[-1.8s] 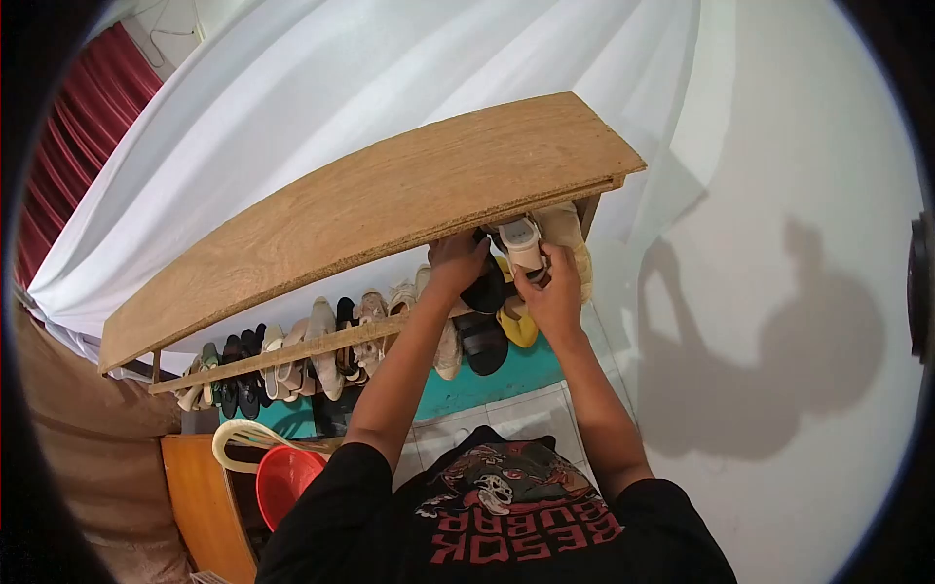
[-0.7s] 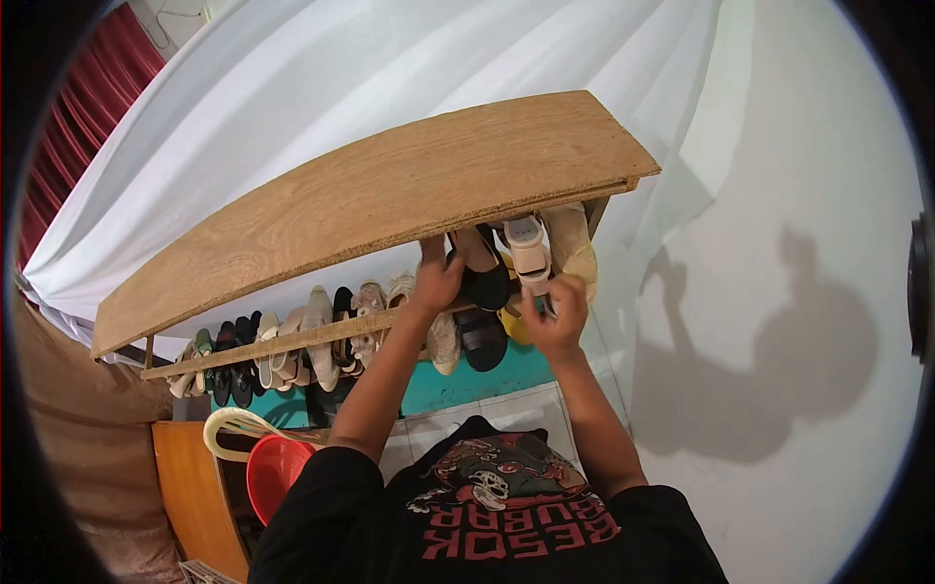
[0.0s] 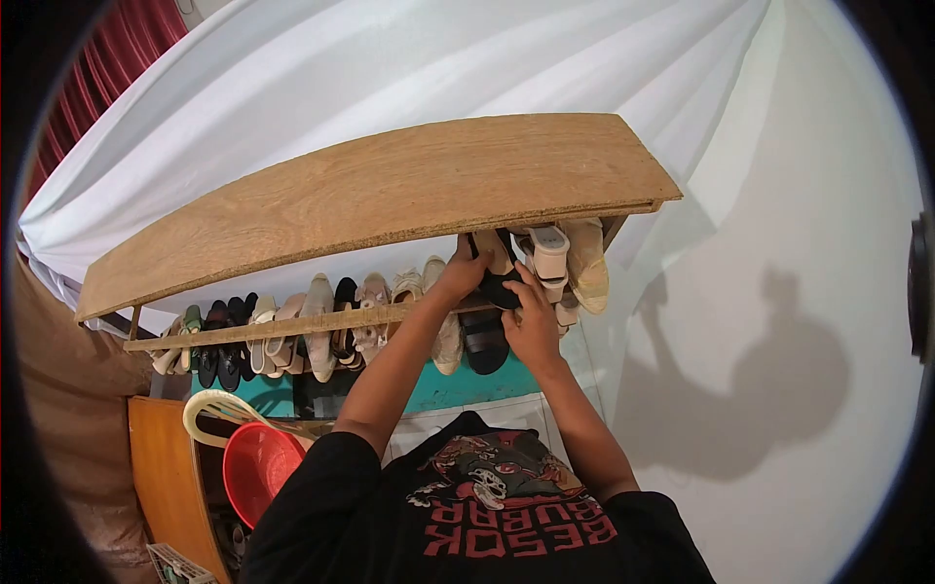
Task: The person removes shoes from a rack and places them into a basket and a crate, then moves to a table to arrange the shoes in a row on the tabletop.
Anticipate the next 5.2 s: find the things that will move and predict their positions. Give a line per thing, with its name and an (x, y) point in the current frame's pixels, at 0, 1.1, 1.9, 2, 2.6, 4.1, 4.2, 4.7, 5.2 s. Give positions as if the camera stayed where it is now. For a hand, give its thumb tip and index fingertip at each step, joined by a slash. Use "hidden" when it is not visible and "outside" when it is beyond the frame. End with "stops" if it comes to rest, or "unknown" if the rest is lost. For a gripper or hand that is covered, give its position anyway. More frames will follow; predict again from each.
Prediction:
left hand: (492, 253)/(466, 224) (452, 275)/(445, 257) (399, 549)/(405, 548) (387, 551)/(392, 551) (348, 568)/(354, 565) outside outside outside outside
right hand: (510, 310)/(511, 286) (528, 360)/(524, 354) (480, 479)/(481, 474) (468, 496)/(466, 491) (380, 496)/(380, 494) outside outside outside outside

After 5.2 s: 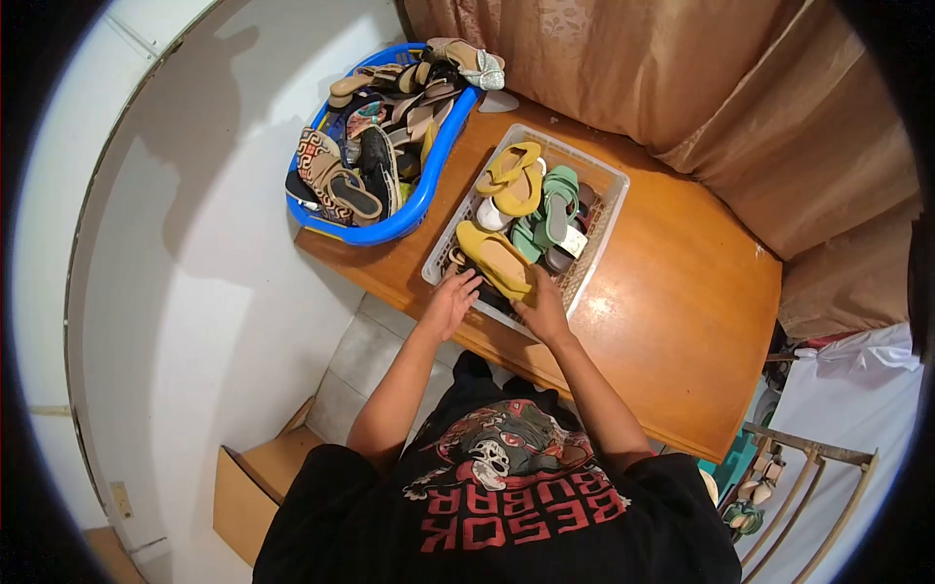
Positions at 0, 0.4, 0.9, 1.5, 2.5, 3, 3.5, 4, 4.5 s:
pair of yellow slingback flats: (495, 261) (493, 258) (501, 268) (495, 258) (478, 246) (496, 272) (596, 296) (628, 291) (635, 226)
left hand: (460, 275)/(454, 266) (474, 260)/(480, 258) (464, 236)/(480, 253) (451, 219)/(480, 227) (431, 209)/(457, 211) (468, 219)/(489, 226) (577, 271)/(596, 279) (629, 312)/(603, 291) (629, 240)/(623, 229)
right hand: (515, 301)/(535, 265) (508, 298)/(533, 262) (511, 306)/(533, 279) (514, 305)/(531, 273) (506, 288)/(523, 253) (504, 314)/(533, 279) (581, 326)/(597, 309) (630, 307)/(632, 301) (634, 252)/(646, 227)

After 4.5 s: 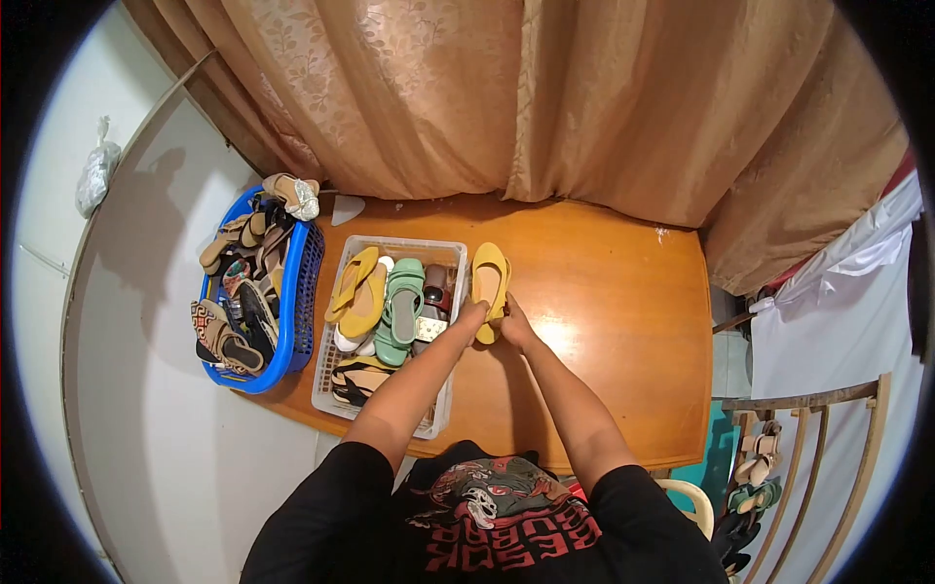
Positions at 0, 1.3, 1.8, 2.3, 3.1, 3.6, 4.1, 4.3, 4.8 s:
pair of yellow slingback flats: (358, 291) (358, 291) (358, 291) (358, 291) (358, 290) (364, 271) (354, 274) (349, 272) (386, 287)
left hand: (488, 305)/(485, 293) (478, 419)/(466, 386) (377, 390)/(384, 374) (325, 325)/(328, 318) (335, 313)/(343, 307) (335, 310)/(336, 304) (331, 318)/(338, 320) (329, 318)/(333, 319) (355, 336)/(352, 328)
right hand: (491, 318)/(499, 286) (469, 388)/(470, 369) (420, 377)/(418, 363) (368, 333)/(380, 328) (357, 323)/(361, 318) (357, 324)/(368, 302) (346, 334)/(356, 306) (350, 336)/(354, 306) (378, 333)/(381, 308)

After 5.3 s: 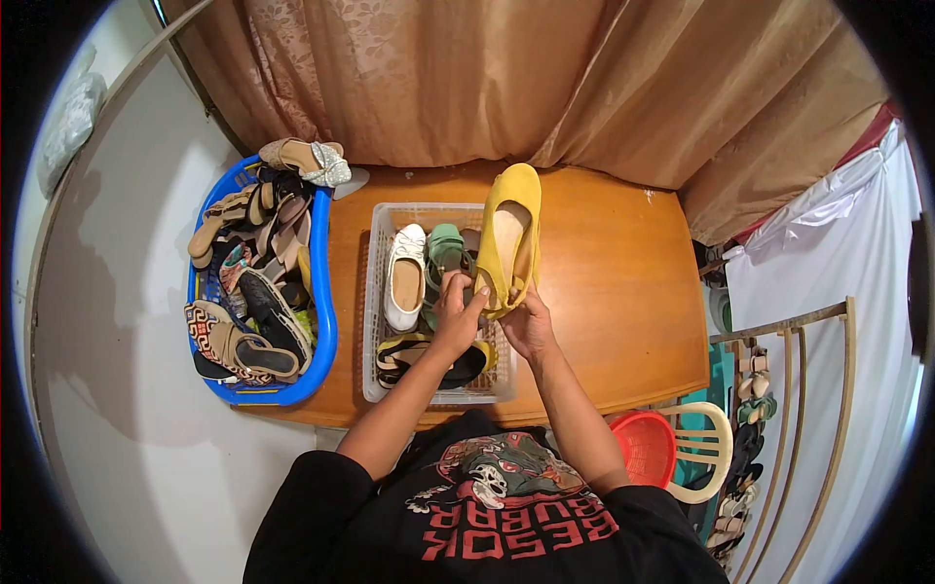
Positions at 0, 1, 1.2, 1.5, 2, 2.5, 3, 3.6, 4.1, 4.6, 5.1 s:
pair of yellow slingback flats: (508, 239) (574, 296) (575, 292) (569, 262) (556, 248) stops
left hand: (485, 292)/(472, 286) (570, 318)/(561, 307) (580, 315)/(564, 303) (569, 285)/(557, 279) (559, 287)/(552, 291) (557, 280)/(556, 283) (552, 286)/(548, 286) (554, 359)/(551, 356) (494, 334)/(495, 324) (397, 321)/(388, 305) (400, 309)/(387, 294)
right hand: (515, 286)/(510, 263) (585, 320)/(585, 305) (583, 314)/(583, 301) (576, 283)/(576, 272) (565, 276)/(575, 266) (564, 267)/(571, 259) (571, 287)/(575, 273) (571, 334)/(565, 325) (531, 327)/(525, 318) (429, 314)/(425, 311) (407, 311)/(406, 308)

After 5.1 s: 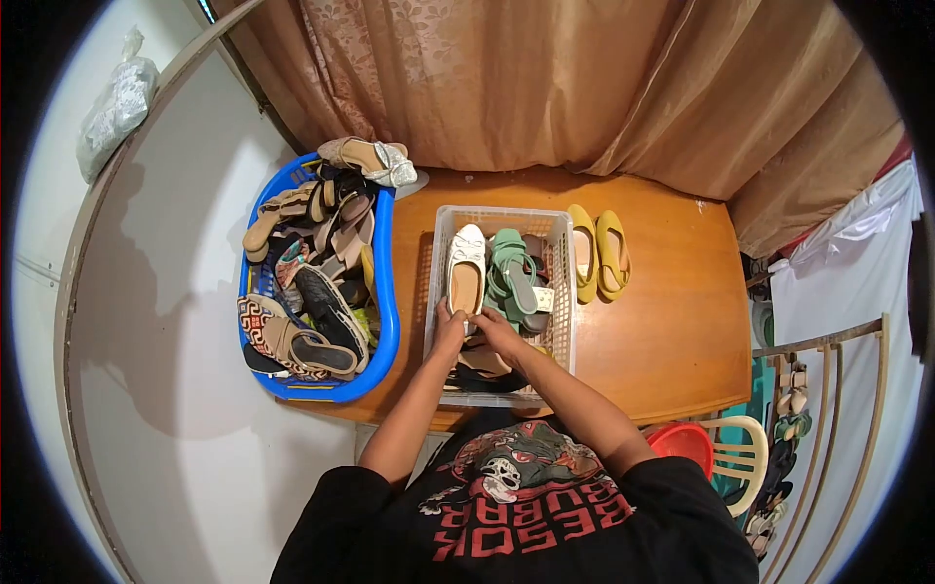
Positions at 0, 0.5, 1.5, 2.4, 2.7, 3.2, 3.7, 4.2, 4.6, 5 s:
pair of white ballet flats: (466, 274) (466, 285) (455, 292) (531, 280) (589, 301) (620, 296) (648, 310) (652, 283) (649, 260) (645, 257)
left hand: (463, 311)/(449, 296) (462, 322)/(461, 306) (435, 318)/(443, 309) (508, 320)/(511, 291) (566, 332)/(574, 306) (605, 325)/(606, 304) (639, 333)/(640, 310) (647, 295)/(643, 278) (656, 269)/(642, 259) (651, 270)/(628, 256)
right hand: (471, 314)/(469, 310) (474, 323)/(473, 303) (471, 323)/(471, 311) (544, 329)/(574, 290) (595, 336)/(606, 297) (629, 334)/(643, 294) (675, 323)/(662, 308) (674, 291)/(662, 280) (663, 266)/(652, 256) (668, 258)/(653, 251)

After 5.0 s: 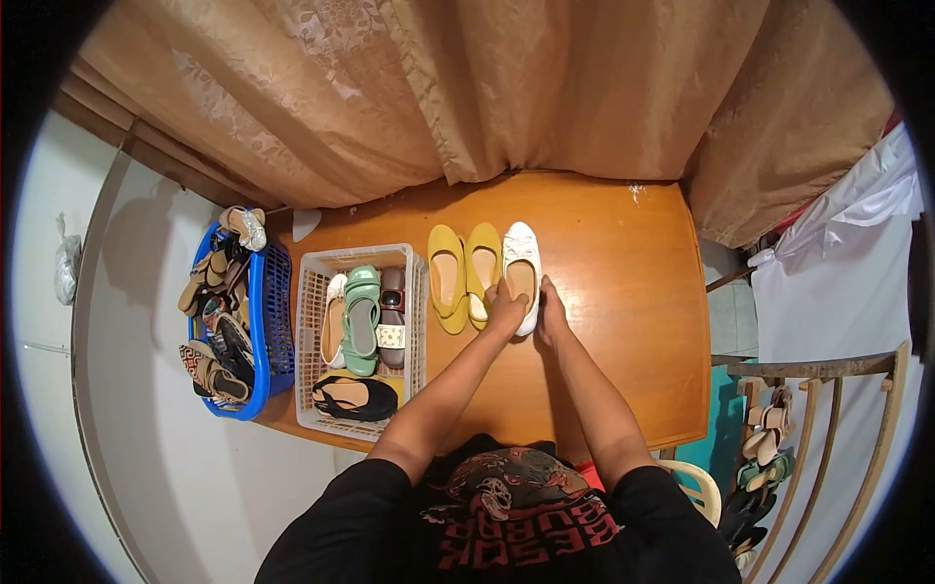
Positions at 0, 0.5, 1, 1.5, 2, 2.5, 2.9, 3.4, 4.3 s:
pair of mint green sandals: (361, 318) (361, 318) (361, 318) (360, 321) (369, 316) (364, 320) (346, 307) (346, 307) (365, 329)
left hand: (524, 296)/(501, 278) (479, 360)/(472, 338) (409, 388)/(408, 364) (339, 369)/(337, 355) (354, 354)/(350, 343) (347, 362)/(347, 349) (331, 360)/(323, 338) (333, 363)/(326, 335) (324, 353)/(346, 333)
right hand: (541, 281)/(533, 269) (558, 347)/(553, 337) (442, 378)/(437, 369) (375, 364)/(375, 343) (352, 347)/(366, 331) (350, 346)/(359, 342) (331, 354)/(339, 341) (331, 355)/(338, 348) (344, 376)/(350, 365)

